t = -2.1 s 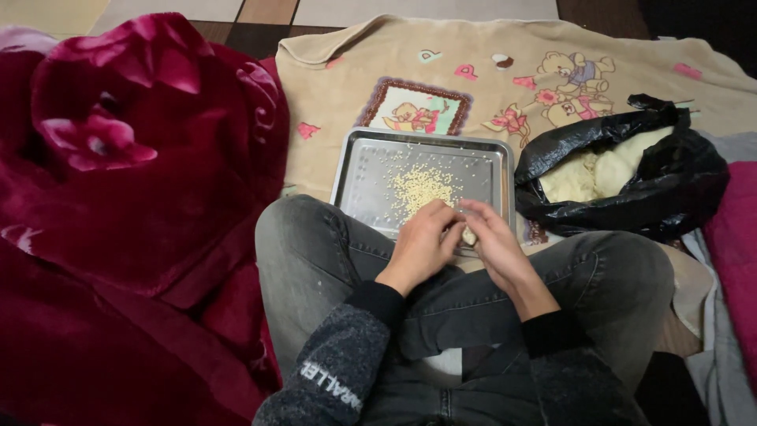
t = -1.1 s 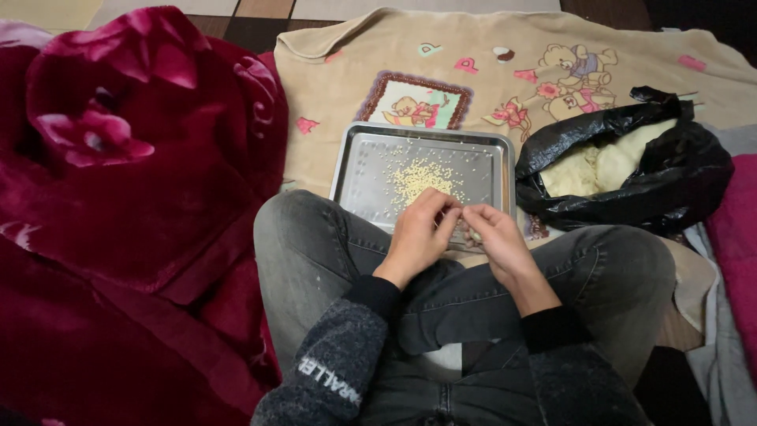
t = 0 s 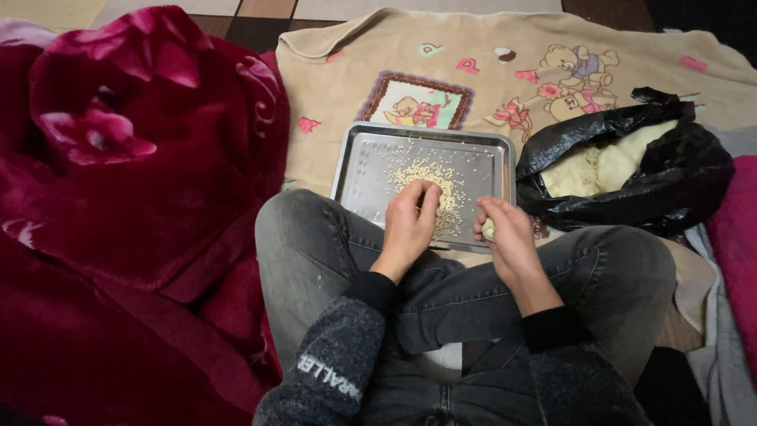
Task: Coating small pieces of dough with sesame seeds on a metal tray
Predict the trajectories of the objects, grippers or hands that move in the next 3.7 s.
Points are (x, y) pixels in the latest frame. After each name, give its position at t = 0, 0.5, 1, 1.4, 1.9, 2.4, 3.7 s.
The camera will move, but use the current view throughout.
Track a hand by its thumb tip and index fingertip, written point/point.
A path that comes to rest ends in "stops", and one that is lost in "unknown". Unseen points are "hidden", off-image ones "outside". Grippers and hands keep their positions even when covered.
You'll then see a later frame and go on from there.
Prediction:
small lump of dough: (488, 230) (493, 226) (473, 236) (482, 227) (472, 223) (476, 229) hidden
left hand: (436, 188)/(437, 198) (440, 199)/(441, 185) (464, 217)/(463, 205) (444, 193)/(437, 214) (463, 219)/(467, 209) (444, 195)/(443, 200) (429, 184)/(433, 189)
right hand: (486, 197)/(482, 208) (495, 196)/(490, 205) (467, 208)/(459, 218) (476, 210)/(472, 200) (478, 208)/(476, 192) (471, 215)/(460, 205) (498, 188)/(489, 199)

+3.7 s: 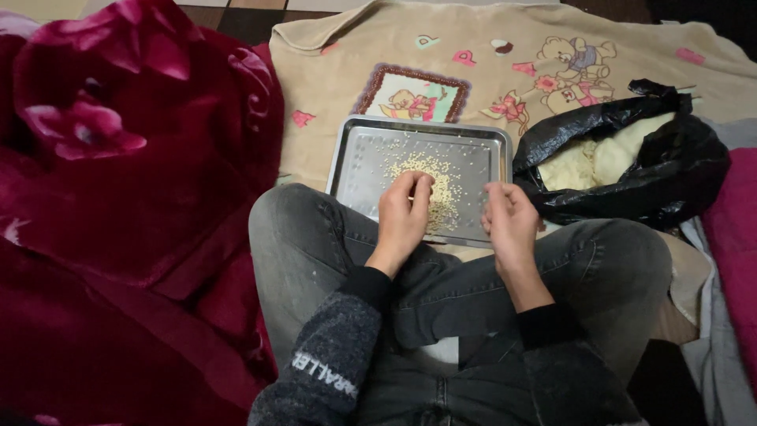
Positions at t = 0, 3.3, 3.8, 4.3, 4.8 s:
left hand: (426, 179)/(430, 184) (430, 210)/(427, 202) (439, 205)/(438, 198) (461, 192)/(458, 177) (441, 150)/(450, 143)

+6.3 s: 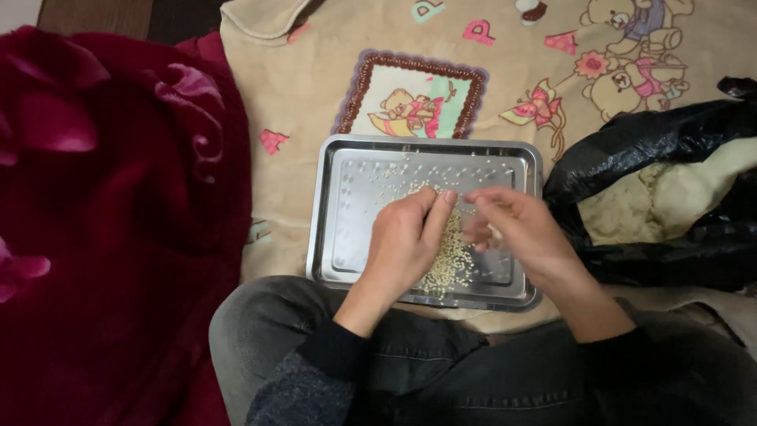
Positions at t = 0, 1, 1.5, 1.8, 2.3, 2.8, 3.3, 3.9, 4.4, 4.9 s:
small lump of dough: (496, 232) (502, 222) (506, 218) (505, 214) (498, 220) (484, 230) (499, 222) (495, 221) (486, 237) (481, 265)
left hand: (451, 199)/(440, 224) (446, 192)/(434, 211) (463, 204)/(444, 225) (462, 209)/(454, 223) (450, 213)/(460, 195) (460, 217)/(463, 210) (449, 199)/(442, 213) (462, 217)/(465, 191) (465, 227)/(466, 215) (456, 262)/(450, 257)
right hand: (477, 199)/(467, 201) (496, 183)/(495, 207) (504, 172)/(499, 204) (502, 177)/(496, 196) (492, 187)/(487, 198) (468, 205)/(462, 215) (493, 182)/(486, 208) (485, 190)/(480, 201) (472, 207)/(471, 220) (466, 235)/(464, 245)

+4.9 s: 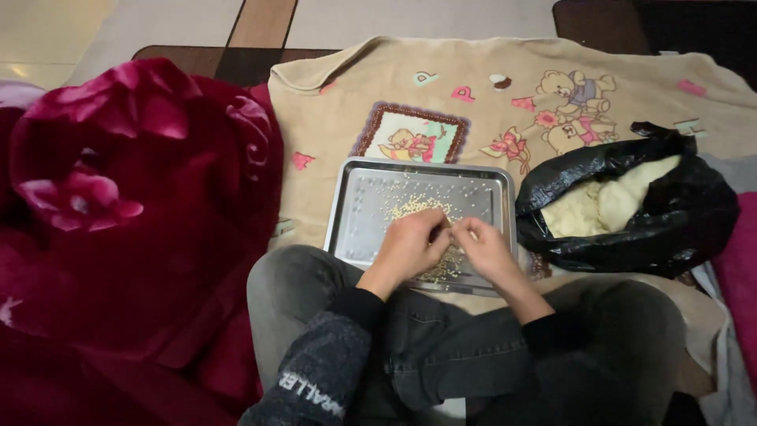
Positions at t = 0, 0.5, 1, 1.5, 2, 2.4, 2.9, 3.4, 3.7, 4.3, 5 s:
small lump of dough: (468, 248) (465, 272) (456, 286) hidden hidden hidden hidden hidden hidden hidden (481, 288)
left hand: (448, 233)/(443, 231) (450, 256)/(452, 235) (455, 260)/(455, 258) (445, 251)/(449, 261) (474, 275)/(471, 284) (479, 280)/(475, 289) (473, 273)/(469, 281) (471, 272)/(465, 277) (476, 277)/(452, 296) (454, 266)/(454, 269) (456, 268)/(449, 282)
right hand: (456, 226)/(454, 236) (454, 246)/(453, 249) (454, 250)/(440, 252) (661, 357)/(655, 341) outside outside outside outside outside (534, 278)/(522, 260) (474, 258)/(457, 273)

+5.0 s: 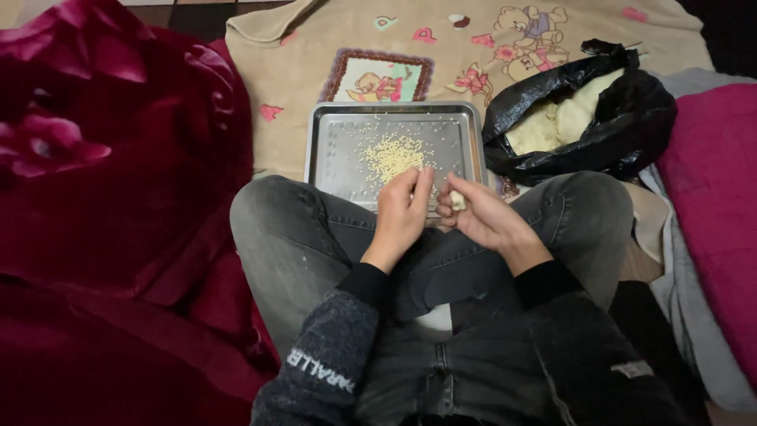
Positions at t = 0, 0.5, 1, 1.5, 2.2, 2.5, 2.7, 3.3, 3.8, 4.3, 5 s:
left hand: (432, 174)/(426, 192) (438, 185)/(441, 180) (437, 189)/(440, 180) (425, 179)/(427, 182) (424, 178)/(417, 183) (436, 194)/(436, 177) (441, 194)/(440, 180) (440, 190)/(439, 187) (424, 176)/(414, 198) (453, 205)/(447, 188) (442, 193)/(440, 194)
right hand: (448, 174)/(434, 191) (442, 182)/(434, 188) (442, 183)/(442, 186) (448, 178)/(455, 194) (450, 174)/(451, 192) (442, 183)/(445, 188) (441, 184)/(439, 190) (438, 185)/(434, 193) (454, 177)/(443, 173) (464, 172)/(447, 170) (446, 185)/(430, 178)

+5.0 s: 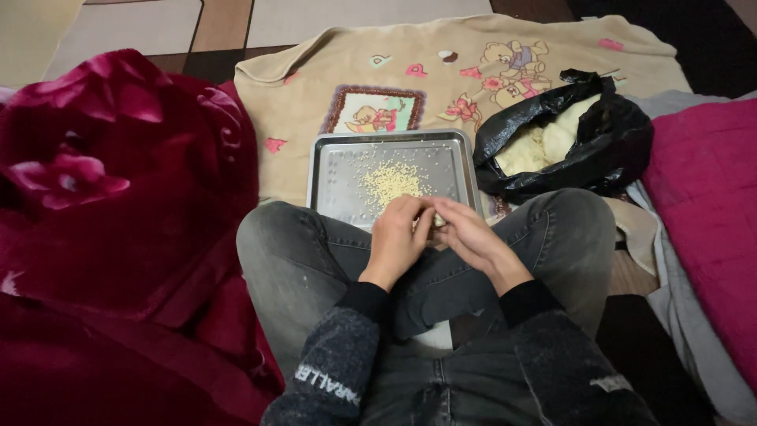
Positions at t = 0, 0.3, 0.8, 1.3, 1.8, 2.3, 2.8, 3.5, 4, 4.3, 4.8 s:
left hand: (432, 211)/(430, 212) (408, 194)/(407, 201) (428, 209)/(428, 207) (421, 204)/(420, 203) (414, 197)/(415, 198) (423, 210)/(420, 187) (427, 212)/(430, 206) (419, 200)/(416, 204) (421, 198)/(419, 201) (414, 196)/(408, 216) (431, 213)/(432, 204)
right hand: (437, 204)/(422, 198) (442, 202)/(428, 200) (430, 203)/(425, 210) (429, 204)/(431, 212) (438, 197)/(434, 204) (436, 199)/(433, 207) (429, 206)/(430, 211) (434, 199)/(433, 207) (440, 197)/(435, 208) (439, 195)/(439, 213) (431, 205)/(431, 212)

